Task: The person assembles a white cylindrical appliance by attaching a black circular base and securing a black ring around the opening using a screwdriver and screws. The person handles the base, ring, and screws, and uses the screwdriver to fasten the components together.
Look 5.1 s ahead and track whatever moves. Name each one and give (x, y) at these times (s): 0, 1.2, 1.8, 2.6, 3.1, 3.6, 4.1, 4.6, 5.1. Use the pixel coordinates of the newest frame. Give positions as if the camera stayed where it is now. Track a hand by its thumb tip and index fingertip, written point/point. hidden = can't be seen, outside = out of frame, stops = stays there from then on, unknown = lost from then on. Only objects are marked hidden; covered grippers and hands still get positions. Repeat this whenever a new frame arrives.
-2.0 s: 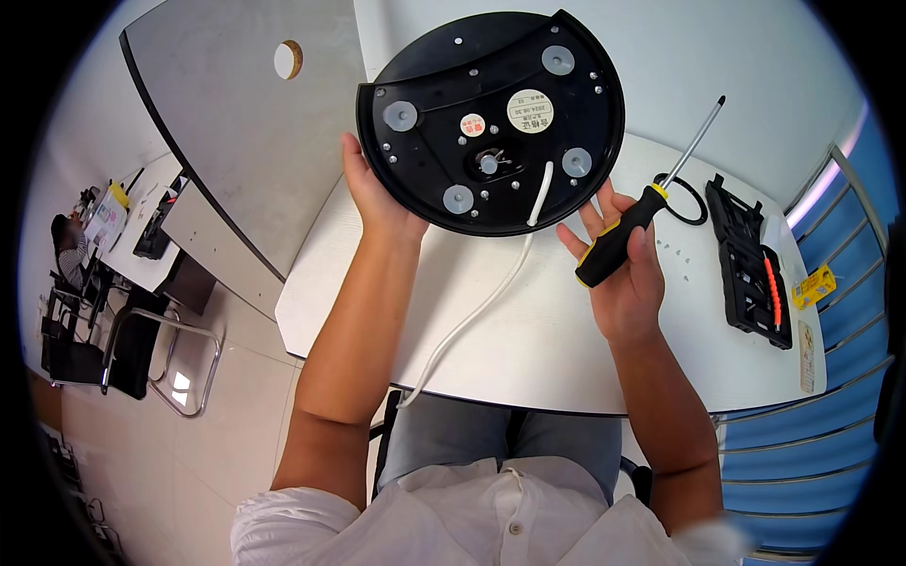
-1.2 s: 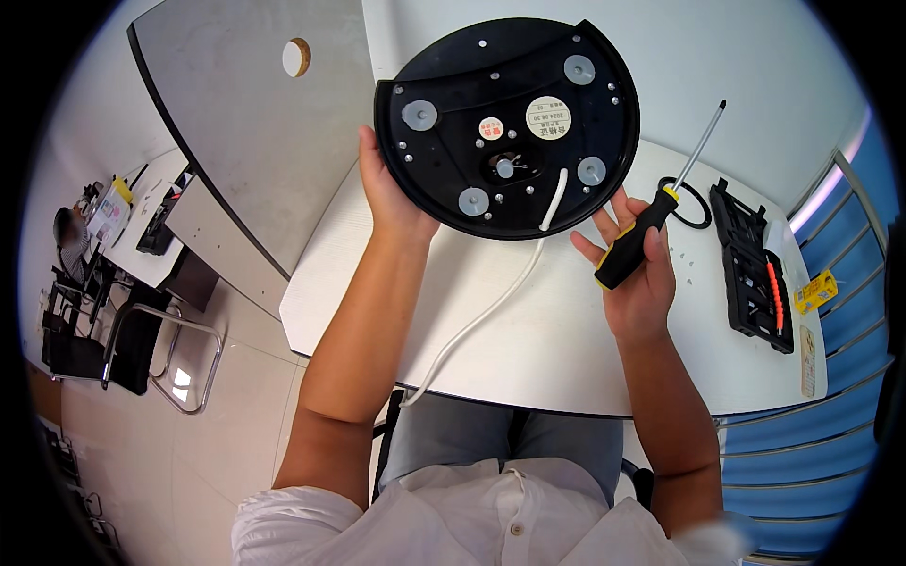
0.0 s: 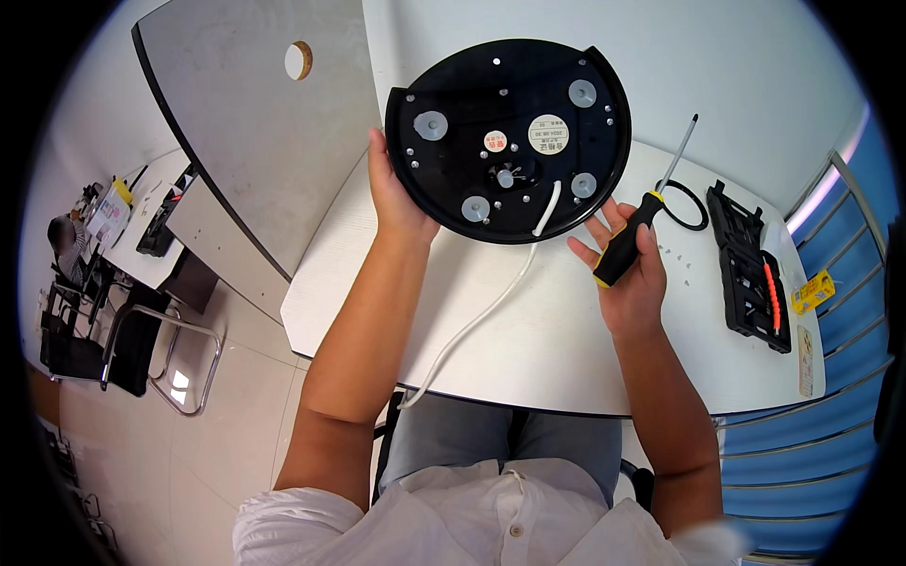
white appliance with black base: (508, 140) (488, 142) (488, 141) (476, 144) (493, 155) (500, 166) (514, 163) (518, 156) (520, 103)
black and yellow screwdriver: (651, 202) (611, 203) (610, 203) (603, 207) (625, 211) (624, 211) (667, 185) (672, 171) (675, 172)
left hand: (370, 128)/(421, 104) (356, 132)/(391, 109) (355, 132)/(390, 108) (352, 131)/(391, 108) (358, 129)/(410, 112) (406, 124)/(452, 133) (417, 128)/(469, 150) (425, 130)/(475, 152) (422, 133)/(419, 107)
right hand: (645, 223)/(618, 203) (599, 230)/(581, 208) (595, 228)/(578, 209) (589, 231)/(567, 212) (618, 228)/(590, 216) (611, 225)/(596, 226) (658, 198)/(633, 190) (662, 183)/(634, 170) (668, 190)/(646, 175)

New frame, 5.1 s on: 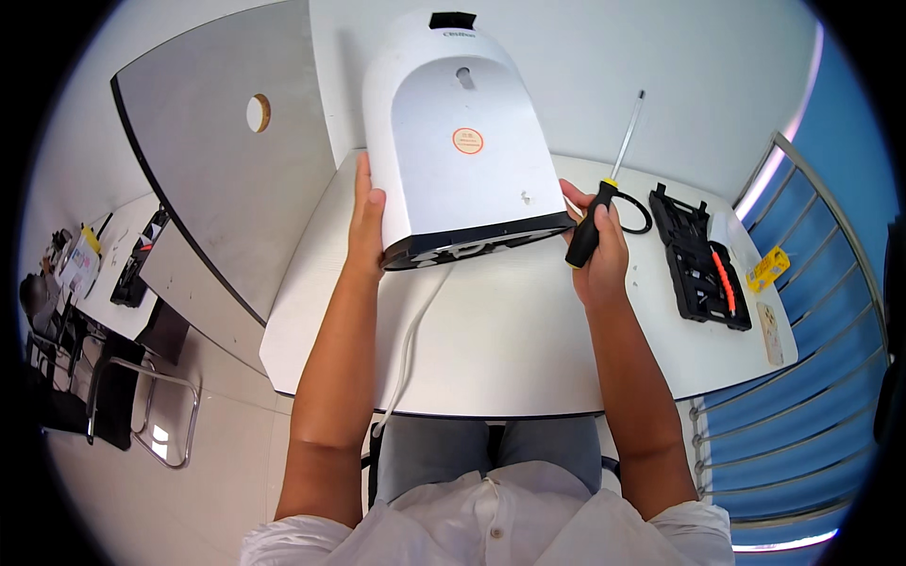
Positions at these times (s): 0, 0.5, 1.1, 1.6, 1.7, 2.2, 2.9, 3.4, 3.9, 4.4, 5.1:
white appliance with black base: (462, 144) (500, 153) (507, 185) (473, 162) (471, 165) (467, 170) (454, 185) (391, 251) (371, 301) (459, 220) (438, 212)
black and yellow screwdriver: (607, 187) (554, 205) (546, 268) (540, 205) (536, 206) (572, 120) (548, 150) (529, 173) (498, 246) (555, 212) (540, 199)
left hand: (376, 181)/(371, 153) (455, 314)/(375, 204) (477, 347)/(403, 256) (407, 280)/(355, 155) (409, 288)/(353, 160) (451, 252)/(352, 184) (401, 249)/(368, 172) (329, 283)/(297, 232) (298, 282)/(266, 271) (395, 231)/(358, 175) (369, 235)/(349, 192)
right hand: (602, 204)/(581, 194) (544, 217)/(533, 217) (547, 217)/(543, 216) (525, 221)/(522, 224) (521, 224)/(518, 227) (559, 133)/(549, 140) (570, 192)/(554, 179) (515, 252)/(483, 235) (489, 283)/(470, 267) (543, 228)/(534, 218) (525, 218)/(526, 213)

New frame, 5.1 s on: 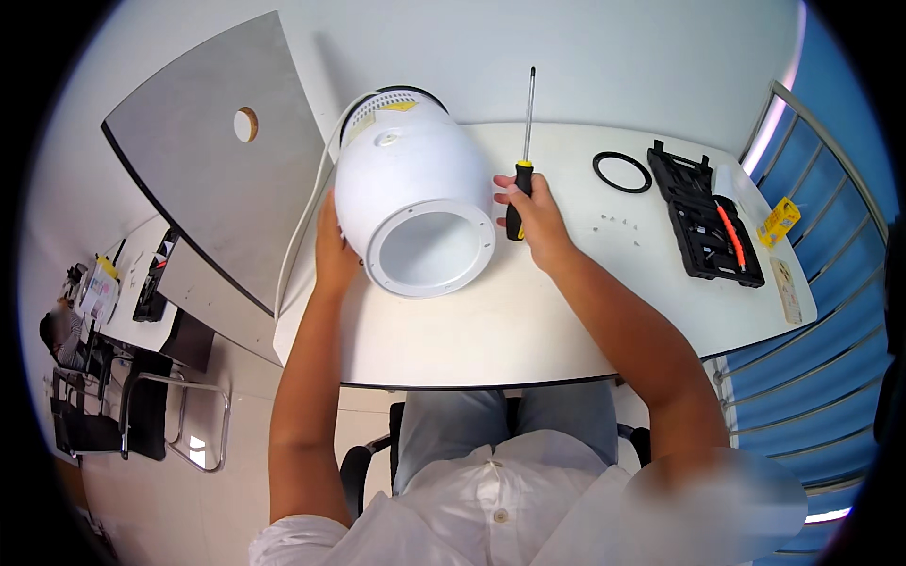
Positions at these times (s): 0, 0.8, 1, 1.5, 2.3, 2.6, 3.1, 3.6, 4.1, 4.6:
white appliance with black base: (416, 191) (397, 189) stops
black and yellow screwdriver: (524, 167) (625, 179) (636, 166) (724, 203) (561, 259) (539, 230) (528, 227) (525, 222) stops
black plastic ring: (621, 173) (626, 173) (630, 160) (633, 183) (458, 293) (433, 262) (428, 257) (427, 251) stops
left hand: (364, 222)/(340, 184) (332, 223)/(322, 190) (336, 224)/(326, 190) (311, 218)/(310, 195) (401, 320)/(384, 297) (377, 289)/(363, 268) (373, 282)/(361, 266) (377, 276)/(357, 261) (371, 268)/(355, 254) (371, 253)/(355, 247)
right hand: (511, 187)/(512, 182) (631, 191)/(633, 182) (640, 177)/(646, 166) (700, 196)/(696, 189) (526, 277)/(523, 269) (501, 248)/(502, 238) (493, 245)/(501, 245) (486, 235)/(496, 229) (482, 231)/(487, 213) (484, 232)/(492, 226)

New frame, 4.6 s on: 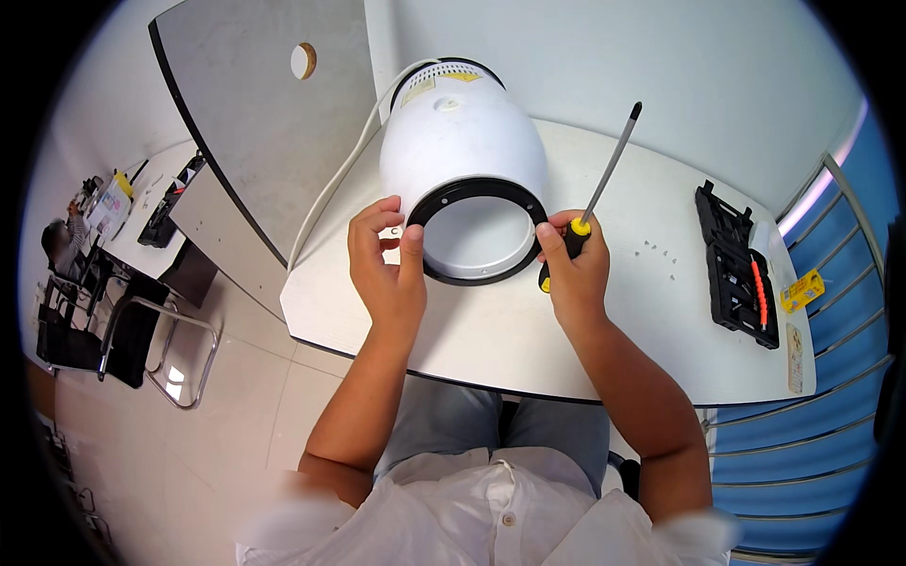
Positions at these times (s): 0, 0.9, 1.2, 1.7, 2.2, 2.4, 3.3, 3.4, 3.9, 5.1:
black and yellow screwdriver: (580, 226) (555, 327) (581, 373) (614, 301) (577, 225) (576, 220) (575, 217) (574, 218) (573, 217) (646, 244)
black plastic ring: (476, 231) (470, 354) (467, 359) (486, 315) (472, 240) (473, 230) (474, 224) (473, 225) (473, 223) (462, 223)
left hand: (418, 223)/(400, 212) (440, 310)/(445, 301) (385, 331)/(346, 276) (433, 340)/(389, 272) (434, 250)/(384, 196) (427, 238)/(395, 186) (414, 220)/(416, 180) (415, 219)/(415, 179) (407, 221)/(422, 172) (399, 207)/(411, 166)
right hand: (539, 229)/(547, 226) (526, 358)/(515, 348) (535, 377)/(537, 368) (560, 309)/(567, 274) (535, 229)/(545, 227) (537, 221)/(547, 223) (535, 219)/(543, 209) (533, 219)/(542, 210) (532, 216)/(543, 210) (644, 266)/(641, 244)

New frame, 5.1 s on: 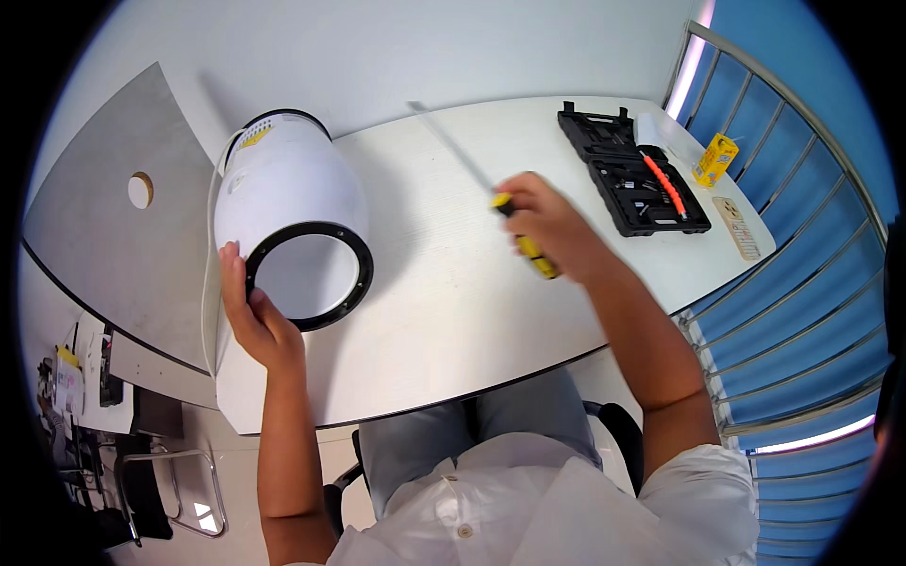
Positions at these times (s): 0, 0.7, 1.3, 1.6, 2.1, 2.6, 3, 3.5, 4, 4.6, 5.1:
black and yellow screwdriver: (501, 202) (570, 276) (559, 271) (557, 268) (433, 357) (420, 359) (423, 357) (421, 354) (427, 348) (415, 190) (386, 197)
black plastic ring: (307, 276) (310, 275) (313, 274) (313, 274) (326, 272) (324, 273) (330, 271) (331, 275) (331, 276) (321, 272) (321, 270)
small silver screw: (508, 211) (508, 211) (515, 210) (492, 188) (310, 283) (300, 282) (297, 282) (299, 283) (303, 282) (359, 40) (349, 54)
left hand: (250, 289)/(238, 251) (252, 288)/(239, 251) (255, 288)/(241, 250) (255, 297)/(252, 260) (284, 287)/(294, 274) (291, 291)/(292, 275) (285, 291)/(295, 276) (288, 288)/(297, 273) (284, 288)/(295, 273) (276, 291)/(286, 267) (270, 286)/(275, 270)
right hand: (507, 226)/(498, 204) (571, 285)/(577, 273) (556, 281)/(566, 272) (556, 281)/(559, 267) (450, 364)/(420, 357) (434, 364)/(403, 359) (435, 369)/(408, 357) (431, 364)/(411, 355) (438, 364)/(417, 350) (398, 229)/(393, 186) (360, 236)/(368, 196)

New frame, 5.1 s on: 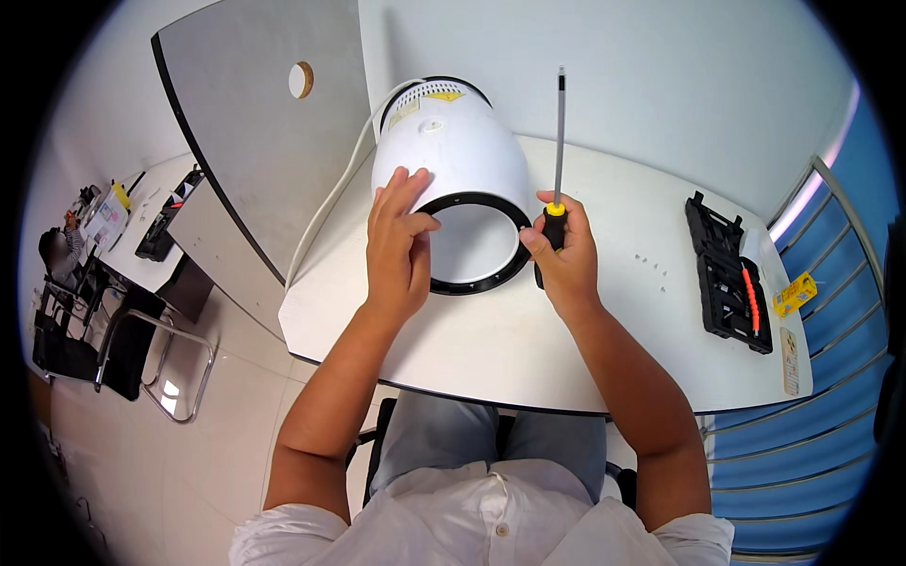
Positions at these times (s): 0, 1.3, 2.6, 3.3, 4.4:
black and yellow screwdriver: (555, 209) (558, 212) (534, 366) (542, 345) (513, 337)
small silver screw: (562, 69) hidden (428, 234) (459, 206) (452, 203)
left hand: (412, 234)/(433, 223) (410, 219)/(435, 186) (417, 220)/(442, 186) stops
right hand: (520, 232)/(536, 200) (523, 231)/(539, 203) (560, 436)/(574, 404) (561, 419)/(561, 403) (525, 442)/(514, 424)

